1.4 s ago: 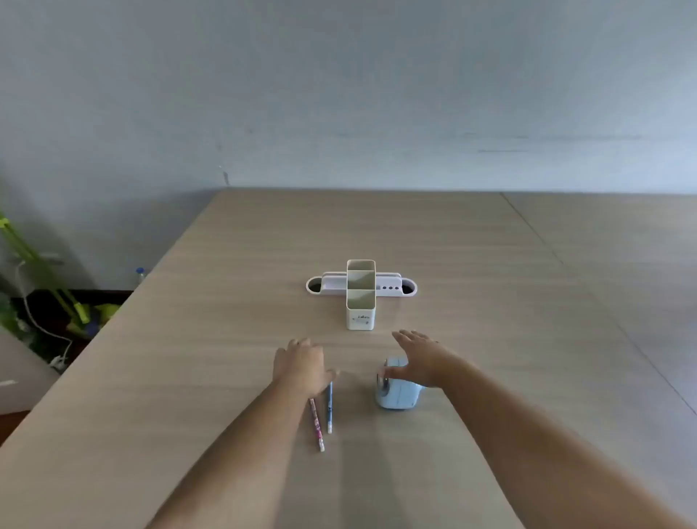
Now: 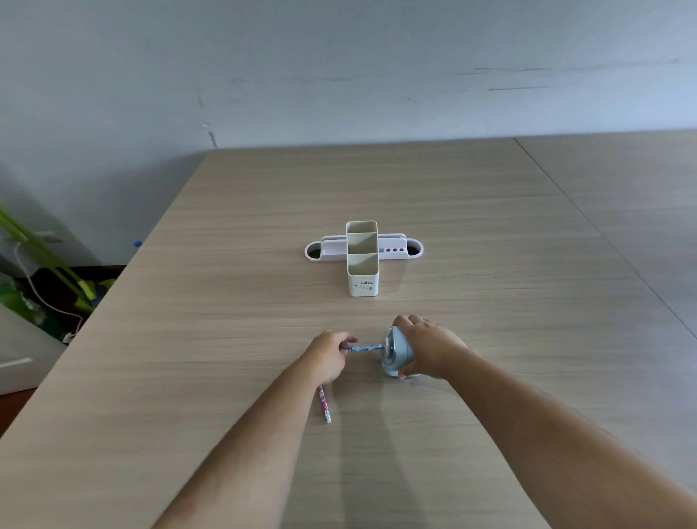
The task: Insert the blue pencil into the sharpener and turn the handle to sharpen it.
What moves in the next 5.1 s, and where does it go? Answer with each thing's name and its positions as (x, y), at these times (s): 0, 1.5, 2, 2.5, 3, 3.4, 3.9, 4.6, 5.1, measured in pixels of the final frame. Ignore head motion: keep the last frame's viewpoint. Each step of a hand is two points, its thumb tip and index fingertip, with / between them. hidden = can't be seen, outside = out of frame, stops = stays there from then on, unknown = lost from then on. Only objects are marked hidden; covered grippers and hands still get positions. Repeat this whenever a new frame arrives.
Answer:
left hand: (341, 347)/(355, 341) (406, 365)/(403, 330) (409, 367)/(404, 329) (406, 364)/(405, 328) stops
right hand: (398, 376)/(397, 327) (447, 375)/(448, 384) (442, 374)/(443, 383) (445, 371)/(445, 382) (447, 366)/(444, 375) (435, 365)/(435, 367) (437, 364)/(433, 368) (439, 319)/(434, 324) (437, 314)/(432, 322)

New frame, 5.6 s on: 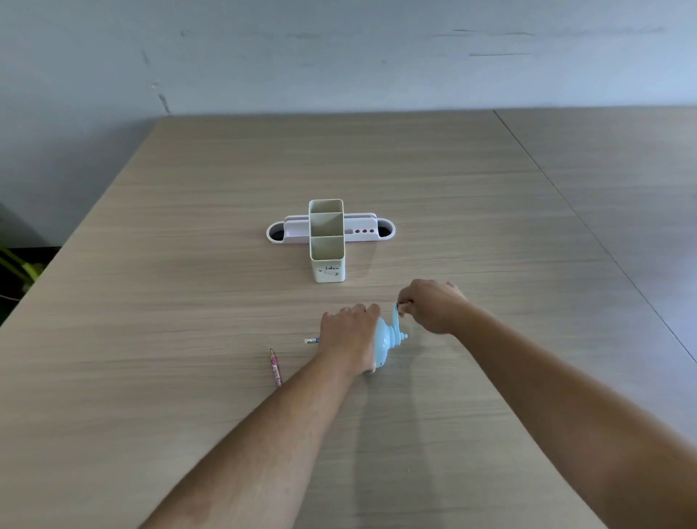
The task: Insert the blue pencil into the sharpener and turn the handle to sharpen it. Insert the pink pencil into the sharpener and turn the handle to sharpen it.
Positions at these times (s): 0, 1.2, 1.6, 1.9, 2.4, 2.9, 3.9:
blue pencil: (317, 340) hidden (282, 335) (305, 347) (310, 373) (308, 366) (308, 366)
pink pencil: (278, 378) (278, 378) (278, 378) (278, 378) (278, 378) (257, 371) (322, 341)
left hand: (367, 359)/(369, 314) (326, 337)/(324, 331) (262, 341)/(260, 338) (308, 370)/(294, 361) (307, 360)/(285, 358) (266, 368)/(262, 366) (314, 338)/(320, 333)
right hand: (401, 302)/(398, 311) (348, 356)/(342, 308) (353, 353)/(349, 308) (354, 360)/(351, 315) (353, 356)/(351, 310) stops

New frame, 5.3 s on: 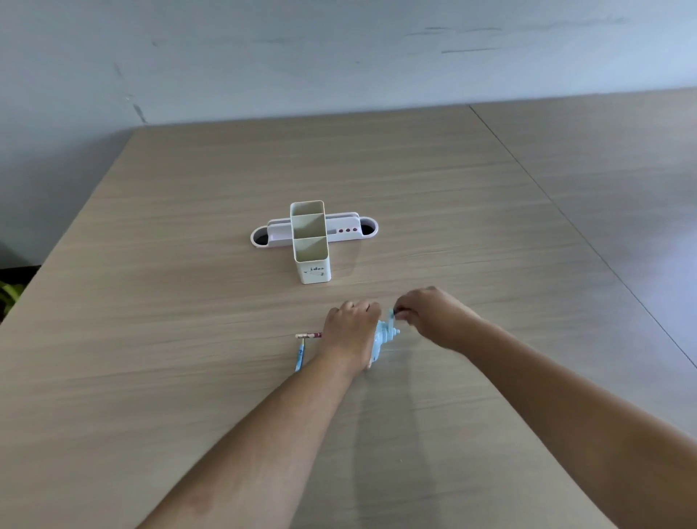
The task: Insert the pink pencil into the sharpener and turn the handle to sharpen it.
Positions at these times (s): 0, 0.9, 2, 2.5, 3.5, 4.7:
light blue crank pencil sharpener: (365, 338) (363, 337) (361, 338) (362, 338) (361, 339) (350, 345)
left hand: (361, 356)/(369, 314) (359, 347)/(368, 312) (362, 349)/(372, 311) (363, 349)/(370, 313) (360, 349)/(369, 314) (322, 335)/(322, 332)
right hand: (398, 311)/(396, 315) (402, 344)/(401, 352) (399, 301)/(396, 311) (391, 298)/(389, 305) (393, 300)/(393, 302) (342, 348)/(334, 307)

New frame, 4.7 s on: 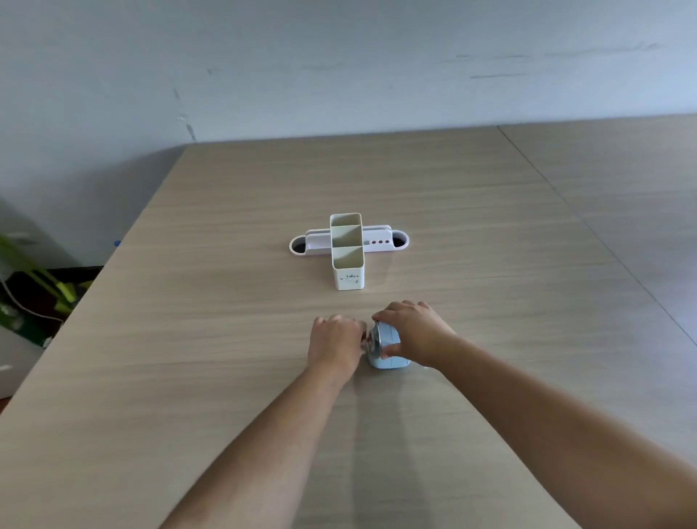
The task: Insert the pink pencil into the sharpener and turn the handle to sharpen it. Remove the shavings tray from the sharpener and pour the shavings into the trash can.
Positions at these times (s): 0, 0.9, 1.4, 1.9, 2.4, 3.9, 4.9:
pink pencil: (364, 338) (313, 368) (320, 370) (322, 364) (324, 359) hidden hidden
light blue crank pencil sharpener: (390, 344) (384, 344) (384, 344) (393, 340) (393, 337) (376, 391) (376, 391)
translucent blue shavings tray: hidden hidden hidden hidden (407, 360) outside outside
left hand: (359, 337)/(358, 334) (320, 378)/(311, 374) (323, 365)/(307, 366) (405, 348)/(387, 309) (398, 358)/(392, 313) outside outside
right hand: (378, 349)/(370, 311) (374, 348)/(370, 309) (374, 350)/(371, 311) (439, 346)/(429, 363) (403, 373)/(397, 332) outside outside

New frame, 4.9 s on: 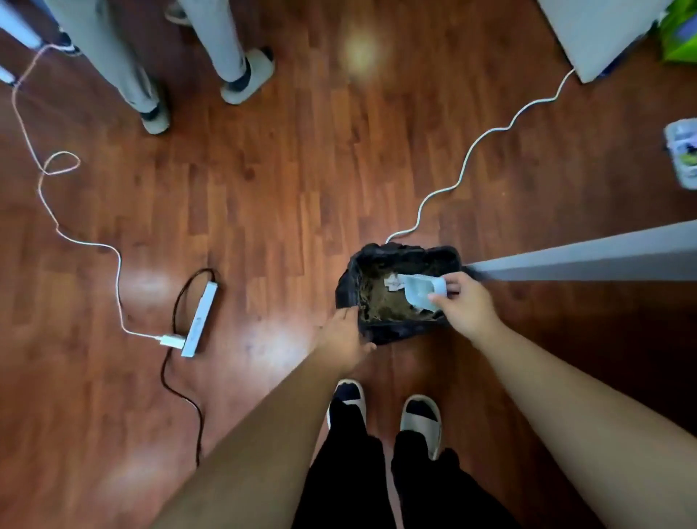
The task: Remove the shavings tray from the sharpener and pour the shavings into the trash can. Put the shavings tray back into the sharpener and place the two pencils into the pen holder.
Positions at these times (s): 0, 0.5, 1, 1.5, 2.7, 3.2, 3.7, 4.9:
translucent blue shavings tray: (423, 291) (407, 287) (416, 284) (474, 230) hidden hidden hidden hidden
left hand: (374, 339)/(354, 301) (375, 341)/(360, 300) (371, 341)/(358, 297) (411, 287)/(383, 200) unknown
right hand: (428, 299)/(435, 287) (412, 302)/(411, 281) (422, 298)/(425, 278) (506, 223)/(500, 212) unknown

